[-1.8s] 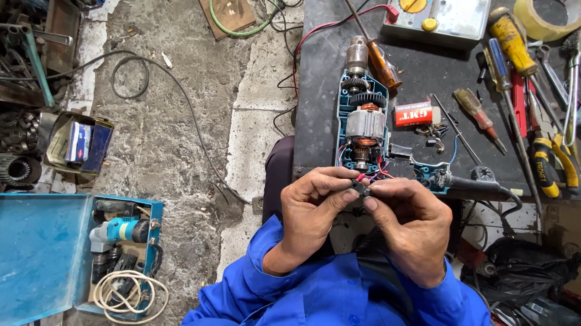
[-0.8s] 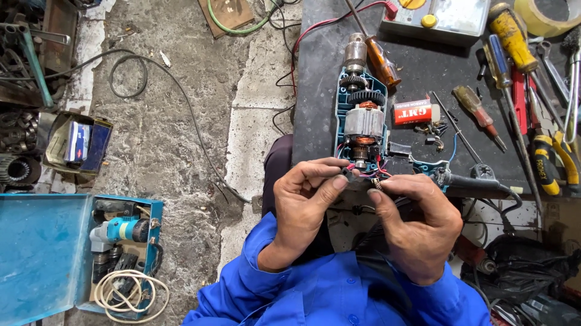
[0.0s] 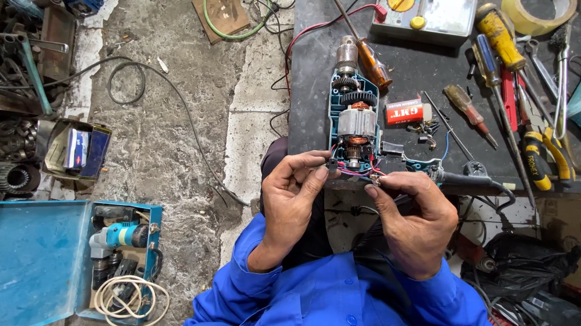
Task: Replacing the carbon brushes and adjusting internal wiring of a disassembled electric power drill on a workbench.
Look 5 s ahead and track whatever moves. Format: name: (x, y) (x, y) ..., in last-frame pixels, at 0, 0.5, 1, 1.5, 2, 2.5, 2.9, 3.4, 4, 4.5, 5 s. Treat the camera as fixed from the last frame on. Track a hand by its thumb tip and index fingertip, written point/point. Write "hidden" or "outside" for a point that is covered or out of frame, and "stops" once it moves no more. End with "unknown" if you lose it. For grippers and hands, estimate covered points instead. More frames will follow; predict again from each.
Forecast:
black plastic brush holder: (331, 165) (325, 152) stops
carbon brush with spring and brass cap: (375, 180) (377, 178) (375, 194) (378, 202) (376, 200) (385, 203) (383, 203) (386, 210) hidden hidden hidden
left hand: (324, 171)/(322, 165) (318, 167)/(311, 153) (372, 204)/(367, 179) (375, 202)/(385, 192) (378, 202)/(380, 195) (379, 211)/(382, 199) (380, 214)/(383, 204) (377, 211)/(381, 206) stops
right hand: (371, 185)/(383, 182) (371, 184)/(385, 181) (379, 194)/(388, 195) (382, 216)/(385, 199) (388, 210)/(387, 200) (384, 206)/(390, 200) (382, 209)/(383, 205) (387, 210)/(387, 210) (386, 211)/(389, 216) stops

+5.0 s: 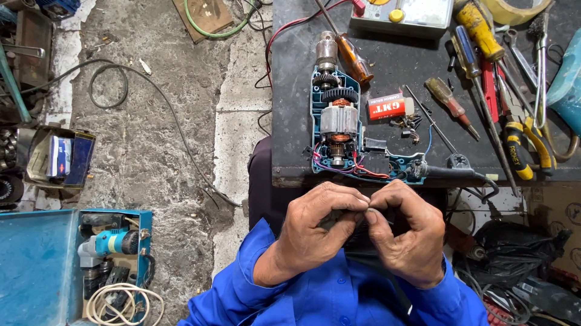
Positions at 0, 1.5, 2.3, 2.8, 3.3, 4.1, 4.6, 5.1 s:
left hand: (357, 210)/(363, 206) (356, 202)/(354, 192) (350, 194)/(346, 192) (352, 199)/(351, 194) (352, 199)/(352, 195) (353, 204)/(350, 197) (354, 203)/(351, 196) (357, 200)/(350, 196)
right hand: (368, 207)/(372, 214) (367, 199)/(368, 191) (360, 205)/(368, 187) (361, 197)/(363, 191) (361, 203)/(360, 197) (362, 207)/(364, 199) stops

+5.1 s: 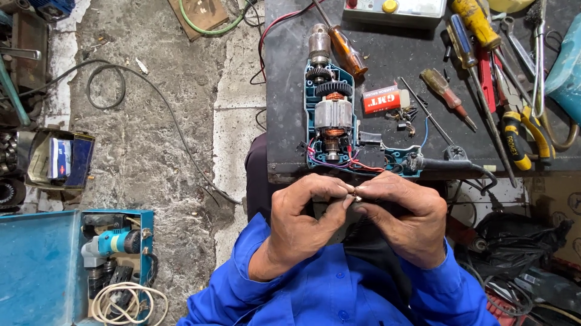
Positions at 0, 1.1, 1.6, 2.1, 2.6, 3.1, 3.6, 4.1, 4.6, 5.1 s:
black plastic brush holder: (301, 146) (301, 146) (301, 146) (301, 153) (304, 154) (306, 154) (309, 157) (313, 167) (315, 173) (323, 176)
carbon brush with spring and brass cap: (356, 197) (357, 198) (363, 199) (357, 199) (363, 189) (355, 175) (351, 168) (327, 170) (322, 175) (328, 177)
left hand: (350, 195)/(344, 191) (352, 200)/(342, 194) (306, 167)/(291, 148) (306, 160)/(307, 134) (309, 158)/(307, 140) (311, 155)/(308, 141) (314, 159)/(310, 143) (314, 168)/(312, 153) (312, 172)/(315, 158) (318, 176)/(321, 159)
right hand: (357, 203)/(356, 192) (360, 199)/(359, 193) (364, 202)/(366, 194) (359, 198)/(360, 191) (370, 190)/(361, 182) (363, 178)/(363, 172) (353, 172)/(366, 167) (335, 183)/(343, 186) (332, 206)/(325, 194) (344, 187)/(337, 186)

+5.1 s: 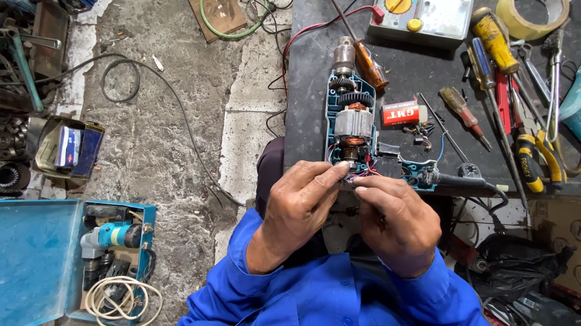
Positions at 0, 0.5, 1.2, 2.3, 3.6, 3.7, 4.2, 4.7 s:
black plastic brush holder: (344, 181) (350, 183) (356, 185) (352, 186) (351, 176) (352, 176) stops
left hand: (339, 181)/(345, 164) (343, 183)/(353, 167) (347, 187)/(353, 183) (345, 187)/(352, 182) (344, 181)/(350, 166) (345, 180)/(351, 168) (347, 178)/(347, 164) (344, 176)/(351, 170)
right hand: (365, 193)/(360, 192) (365, 192)/(365, 194) (374, 196)/(366, 198) (368, 195)/(357, 192) (363, 186)/(359, 179) (363, 185)/(361, 179) stops

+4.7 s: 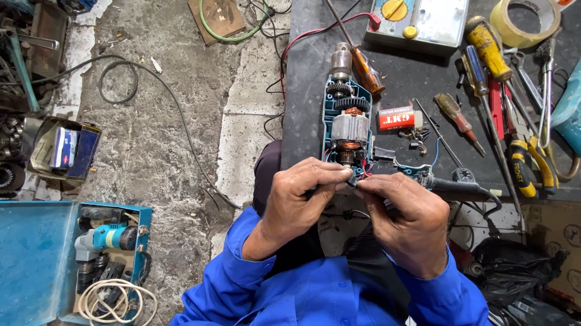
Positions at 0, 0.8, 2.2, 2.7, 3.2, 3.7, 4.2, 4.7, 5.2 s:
left hand: (341, 181)/(348, 175) (340, 168)/(350, 159) (341, 188)/(342, 188) (335, 179)/(337, 176) (340, 178)/(340, 172) (340, 180)/(340, 169) (339, 184)/(339, 168) (344, 192)/(341, 183) (343, 196)/(342, 186)
right hand: (362, 188)/(360, 187) (361, 175)/(353, 165) (356, 196)/(361, 186) (361, 186)/(352, 184) (353, 181)/(349, 178) (354, 177)/(350, 170) (357, 188)/(353, 179) (357, 193)/(352, 187) (361, 197)/(355, 191)

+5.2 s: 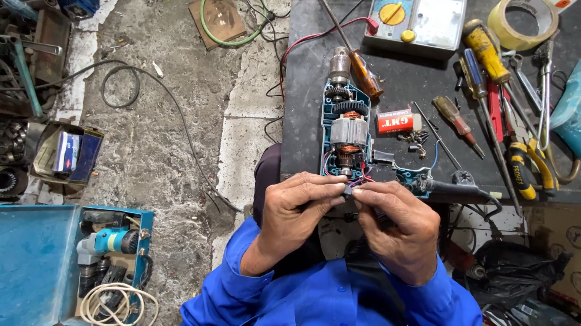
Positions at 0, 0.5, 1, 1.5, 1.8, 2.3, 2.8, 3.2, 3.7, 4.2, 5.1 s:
black plastic brush holder: (348, 191) (345, 192) (343, 192) (347, 197) (349, 199) (351, 198) (359, 197) (355, 197) (352, 193) (340, 187) (340, 182)
thin metal screwdriver shaft: (437, 136) (437, 136) (437, 136) (437, 136) (437, 136) (437, 136) (437, 136) (437, 136) (437, 136) (437, 136) (473, 135)
left hand: (342, 200)/(342, 190) (341, 199)/(339, 188) (339, 199)/(335, 190) (342, 203)/(321, 197) (341, 203)/(321, 201) (347, 204)/(340, 194) (354, 208)/(352, 199) (351, 204)/(338, 182) (347, 201)/(330, 179) (337, 196)/(319, 176) (339, 191)/(320, 171)
right hand: (361, 201)/(355, 195) (355, 205)/(351, 196) (355, 204)/(352, 194) (360, 201)/(364, 197) (361, 203)/(365, 203) (364, 202)/(367, 200) (366, 201)/(372, 196) (365, 200)/(371, 188) (365, 198)/(371, 179) (451, 158)/(456, 145) (470, 141)/(495, 97)

